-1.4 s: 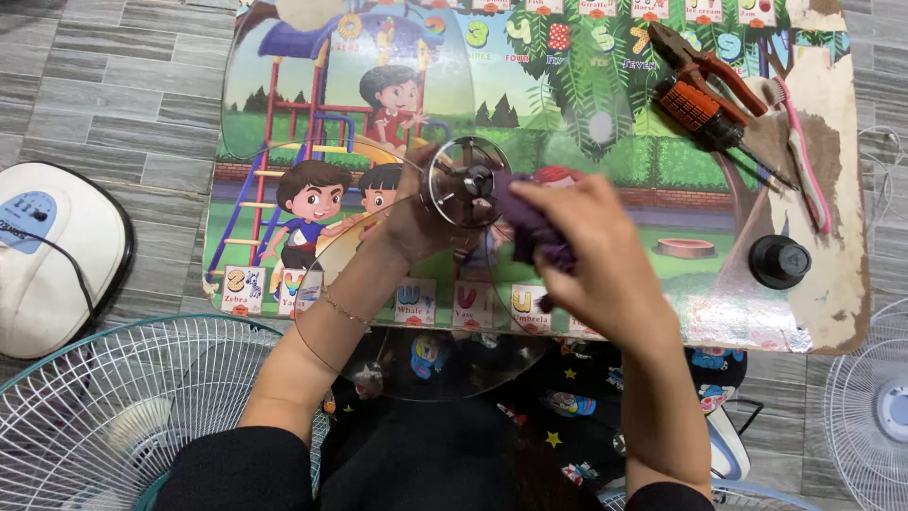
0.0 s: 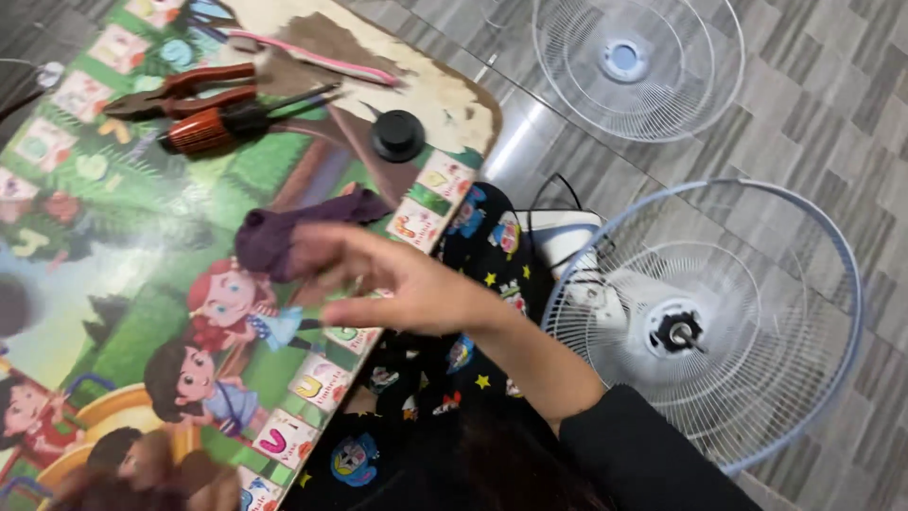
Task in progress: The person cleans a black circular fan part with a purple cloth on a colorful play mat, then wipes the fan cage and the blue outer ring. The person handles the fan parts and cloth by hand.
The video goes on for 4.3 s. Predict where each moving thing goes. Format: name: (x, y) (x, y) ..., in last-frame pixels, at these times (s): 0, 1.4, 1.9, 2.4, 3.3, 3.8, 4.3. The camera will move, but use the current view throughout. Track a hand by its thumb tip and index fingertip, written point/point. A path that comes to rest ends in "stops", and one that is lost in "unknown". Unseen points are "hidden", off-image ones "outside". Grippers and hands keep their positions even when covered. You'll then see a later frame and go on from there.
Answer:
transparent fan blade: (135, 483) (623, 24) (734, 112) stops
black ring nut: (677, 332) (677, 332) (677, 332) (677, 332) (696, 311) (684, 301) (685, 305)
left hand: (59, 494)/(74, 485) (266, 434)/(280, 406) (280, 445)/(282, 425) (530, 349)/(513, 301) (533, 311)/(526, 288) stops
right hand: (333, 325)/(296, 238) (683, 49)/(673, 53) (772, 62)/(775, 55) (845, 359)/(794, 357) (647, 315)/(714, 291) (642, 293)/(695, 293) (646, 300)/(688, 304)

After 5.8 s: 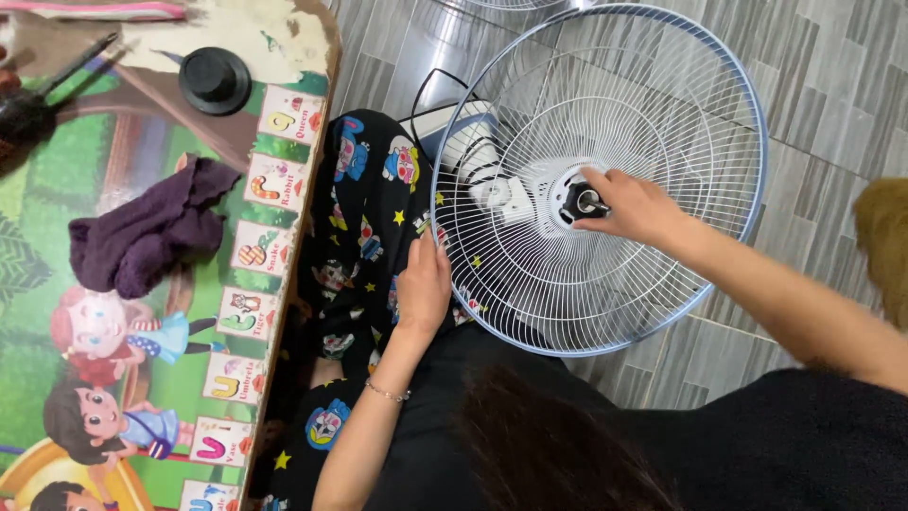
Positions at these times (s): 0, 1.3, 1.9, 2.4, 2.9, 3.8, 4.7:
black ring nut: (583, 202) (596, 186) (588, 188) (592, 189) (592, 193) (580, 195) (288, 381)
left hand: (444, 249)/(433, 225) (441, 238)/(432, 211) (440, 238)/(433, 211) (438, 237)/(430, 211) (442, 237)/(433, 212) (446, 247)/(436, 227) (363, 404)/(245, 388)
right hand: (577, 227)/(586, 173) (569, 200)/(612, 181) (592, 216)/(580, 197) (602, 199)/(578, 187) (598, 219)/(598, 169) (568, 235)/(571, 167) (425, 305)/(386, 247)

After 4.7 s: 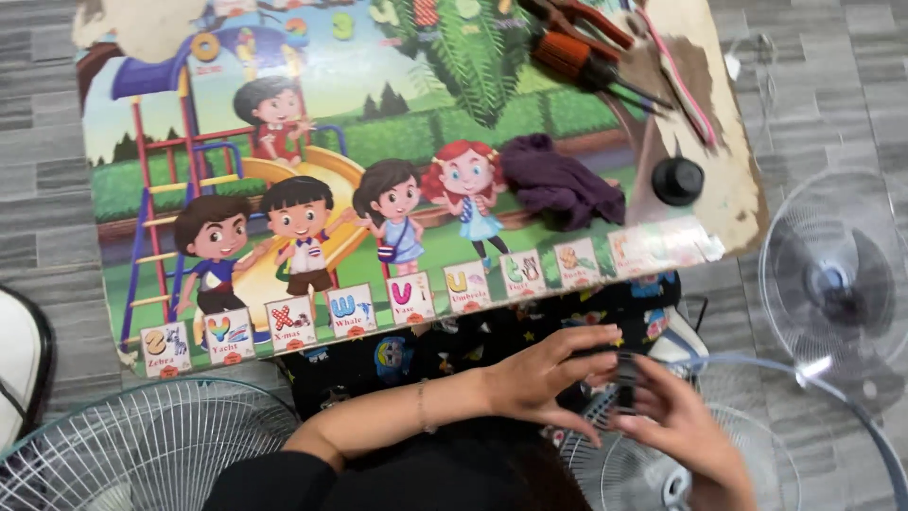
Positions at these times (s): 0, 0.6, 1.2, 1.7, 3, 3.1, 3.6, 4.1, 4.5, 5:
purple cloth: (559, 185) (559, 185) (559, 185) (536, 189) (529, 188) (528, 187) (526, 187) stops
black ring nut: (624, 385) (416, 213) (398, 210) (398, 214) (399, 219) (399, 218) (394, 217) (388, 225) (390, 226) (384, 218)
left hand: (590, 439)/(615, 357) (434, 241)/(397, 162) (413, 239)/(372, 176) (411, 238)/(377, 191) (413, 249)/(378, 193) (414, 248)/(378, 193) (400, 248)/(378, 192) (382, 253)/(388, 197) (381, 255)/(395, 200) (391, 257)/(373, 199)
right hand: (625, 426)/(630, 361) (602, 208)/(615, 181) (488, 213)/(489, 209) (414, 208)/(410, 199) (394, 229)/(405, 204) (396, 232)/(406, 203) (402, 234)/(405, 204) (402, 248)/(398, 214) (396, 244)/(402, 205) (395, 256)/(412, 207)

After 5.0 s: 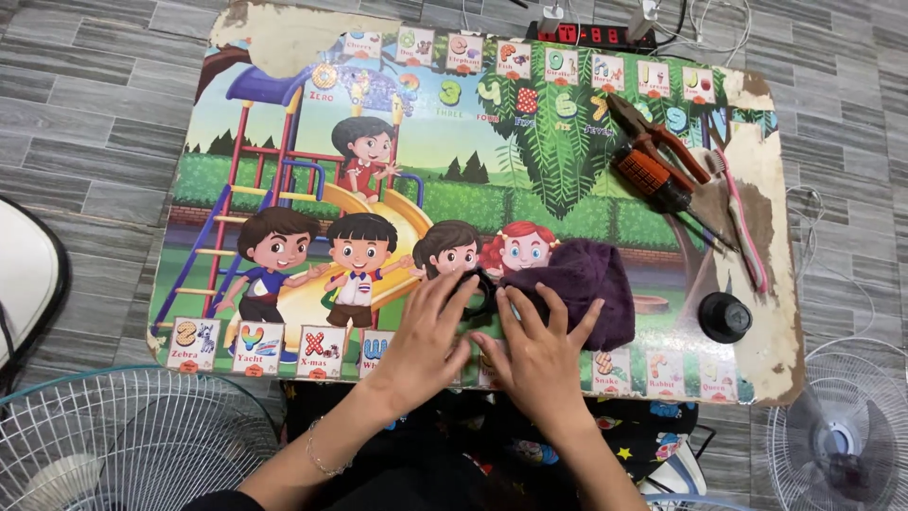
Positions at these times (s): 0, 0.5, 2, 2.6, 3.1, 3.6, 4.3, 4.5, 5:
black ring nut: (475, 298) (473, 296) (476, 304) (472, 310) (472, 315) (466, 318) (464, 317) (464, 315) (462, 303)
left hand: (469, 337)/(473, 279) (483, 320)/(470, 277) (479, 325)/(478, 300) (481, 327)/(474, 301) (474, 332)/(475, 303) (471, 342)/(459, 290) (463, 343)/(469, 287) (463, 340)/(470, 284) (426, 304)/(434, 255)
right hand: (474, 338)/(503, 293) (474, 334)/(491, 292) (483, 329)/(490, 292) (438, 352)/(493, 276) (451, 351)/(493, 286) (450, 374)/(494, 310) (445, 356)/(478, 287) (451, 366)/(484, 295) (452, 357)/(486, 289)

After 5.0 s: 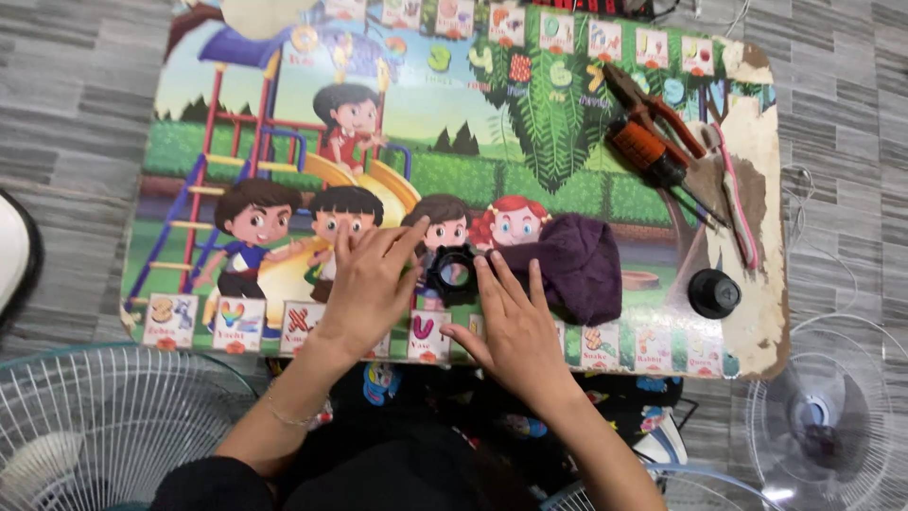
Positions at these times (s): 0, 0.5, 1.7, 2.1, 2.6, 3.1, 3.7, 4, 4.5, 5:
purple cloth: (570, 264) (556, 252) (562, 258) (565, 260) (559, 258) stops
left hand: (417, 275)/(426, 224) (468, 294)/(441, 241) (448, 302)/(450, 246) (450, 300)/(449, 252) (447, 299)/(442, 259) (448, 300)/(438, 265) (441, 294)/(442, 242) (465, 299)/(449, 241) (460, 301)/(448, 243) (461, 301)/(447, 250)
right hand: (444, 328)/(479, 259) (441, 341)/(466, 264) (476, 306)/(480, 279) (484, 299)/(481, 274) (452, 319)/(464, 262) (451, 322)/(465, 258) (444, 331)/(471, 252) (449, 343)/(473, 265) (445, 340)/(464, 269) (452, 340)/(471, 270)

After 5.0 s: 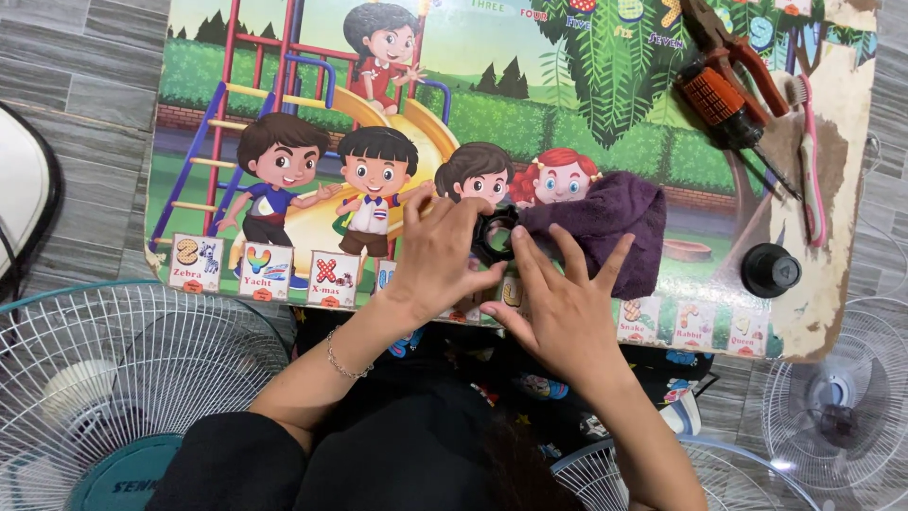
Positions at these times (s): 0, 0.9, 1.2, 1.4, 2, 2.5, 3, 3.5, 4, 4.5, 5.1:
purple cloth: (610, 227) (607, 227) (608, 229) (610, 230) (612, 230) (611, 231) (614, 232) (618, 247) (621, 255) (614, 255) (613, 261)
black ring nut: (498, 238) (496, 237) (489, 240) (493, 238) (501, 242) (497, 238) (496, 239) (501, 249) (498, 251) (497, 252) (498, 262)
left hand: (498, 263)/(490, 207) (490, 259)/(490, 219) (487, 263)/(485, 224) (491, 264)/(485, 226) (494, 268)/(486, 224) (497, 267)/(489, 215) (497, 267)/(489, 222) (509, 276)/(492, 228) (494, 276)/(497, 233) (499, 276)/(493, 231) (499, 286)/(505, 235)
right hand: (486, 305)/(515, 232) (465, 321)/(483, 234) (449, 299)/(494, 218) (450, 299)/(503, 219) (502, 288)/(501, 249) (519, 273)/(502, 244) (517, 274)/(504, 220) (520, 273)/(521, 224) (507, 280)/(501, 235) (516, 296)/(506, 261) (517, 294)/(512, 276)

